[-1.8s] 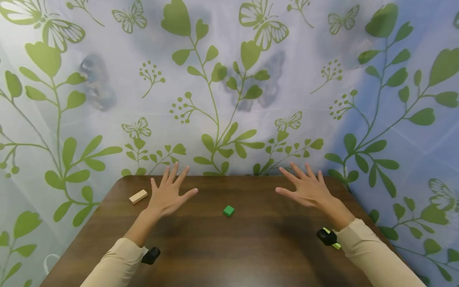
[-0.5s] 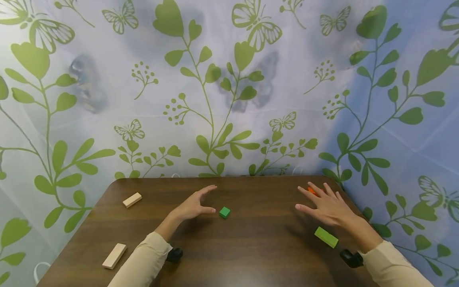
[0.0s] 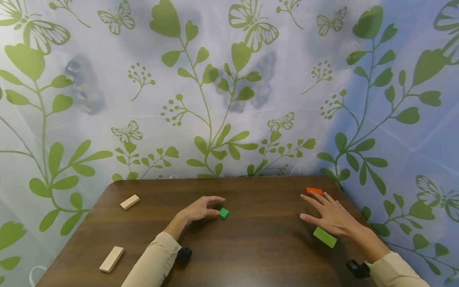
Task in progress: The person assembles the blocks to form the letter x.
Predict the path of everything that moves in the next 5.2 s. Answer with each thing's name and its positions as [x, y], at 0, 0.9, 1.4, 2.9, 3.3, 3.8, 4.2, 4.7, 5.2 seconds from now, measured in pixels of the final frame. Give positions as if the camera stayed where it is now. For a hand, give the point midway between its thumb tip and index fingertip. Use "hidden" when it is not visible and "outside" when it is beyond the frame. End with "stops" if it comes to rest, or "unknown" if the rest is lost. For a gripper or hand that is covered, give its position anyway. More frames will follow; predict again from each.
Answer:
lime green rectangular block: [325, 237] [325, 237] [325, 237] [304, 225] [295, 218] [279, 218] [271, 214] [260, 215] [253, 216]
right hand: [305, 206] [316, 219] [320, 236] [304, 228] [295, 221] [280, 219] [271, 216] [261, 216] [254, 218]

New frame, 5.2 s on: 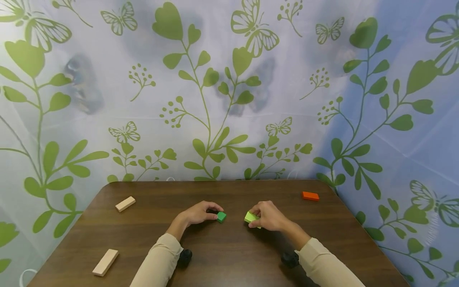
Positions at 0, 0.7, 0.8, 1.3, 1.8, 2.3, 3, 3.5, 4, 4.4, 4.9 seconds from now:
lime green rectangular block: [252, 218] [239, 220] [238, 220] [231, 222] stops
left hand: [224, 216] [224, 216] [224, 216] [224, 216] [224, 216] [224, 216] [224, 216] [224, 215] [223, 213] [212, 214] [177, 213]
right hand: [252, 221] [239, 224] [238, 224] [231, 225] [229, 224] [228, 224] [228, 224] [227, 221] [230, 216] [226, 217] [227, 219]

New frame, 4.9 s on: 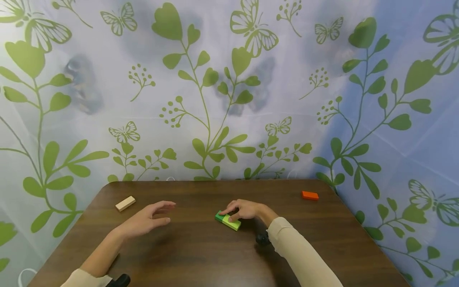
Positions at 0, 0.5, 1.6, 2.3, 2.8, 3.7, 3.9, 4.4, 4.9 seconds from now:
natural wooden rectangular block: [106, 262] [106, 262] [106, 262] [107, 258] [109, 255] [129, 240] [137, 239] [153, 235] [165, 230]
left hand: [177, 212] [142, 220] [111, 249] [112, 259] [113, 256] [133, 241] [141, 241] [156, 236] [168, 232]

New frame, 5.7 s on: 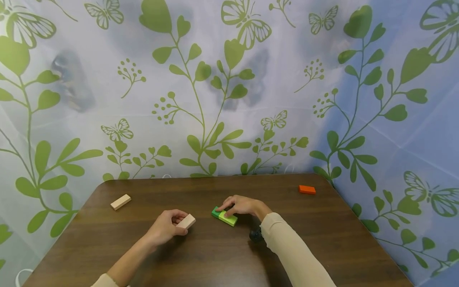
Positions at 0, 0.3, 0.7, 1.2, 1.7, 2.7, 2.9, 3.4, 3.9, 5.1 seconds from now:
natural wooden rectangular block: [186, 223] [193, 224] [203, 223] [208, 223] stops
left hand: [190, 227] [198, 228] [207, 228] [213, 227] [217, 224] [217, 223] [217, 223] [217, 223] [220, 212] [219, 216]
right hand: [222, 215] [222, 215] [223, 215] [223, 215] [222, 215] [223, 216] [223, 216] [223, 215] [230, 206] [262, 188]

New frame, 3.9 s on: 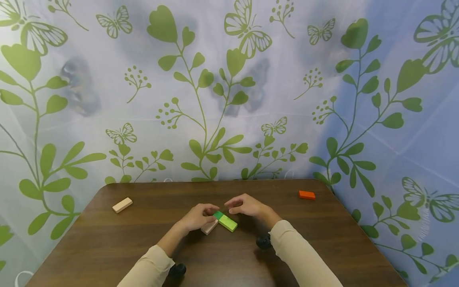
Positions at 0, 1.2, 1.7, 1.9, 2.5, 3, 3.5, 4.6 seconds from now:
orange rectangular block: [307, 195] [307, 195] [307, 195] [307, 195] [307, 195] [305, 193] [304, 195] [292, 193]
right hand: [230, 209] [262, 192] [283, 186] [293, 185] [306, 190] [308, 194] [309, 196] [295, 195]

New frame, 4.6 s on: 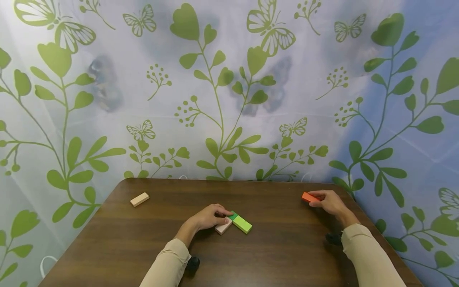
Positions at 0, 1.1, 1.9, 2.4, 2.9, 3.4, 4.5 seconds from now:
orange rectangular block: [311, 198] [289, 198] [272, 196] [260, 200] [250, 204] [245, 208] [240, 209]
right hand: [314, 200] [291, 200] [274, 199] [262, 203] [252, 207] [247, 210] [242, 211]

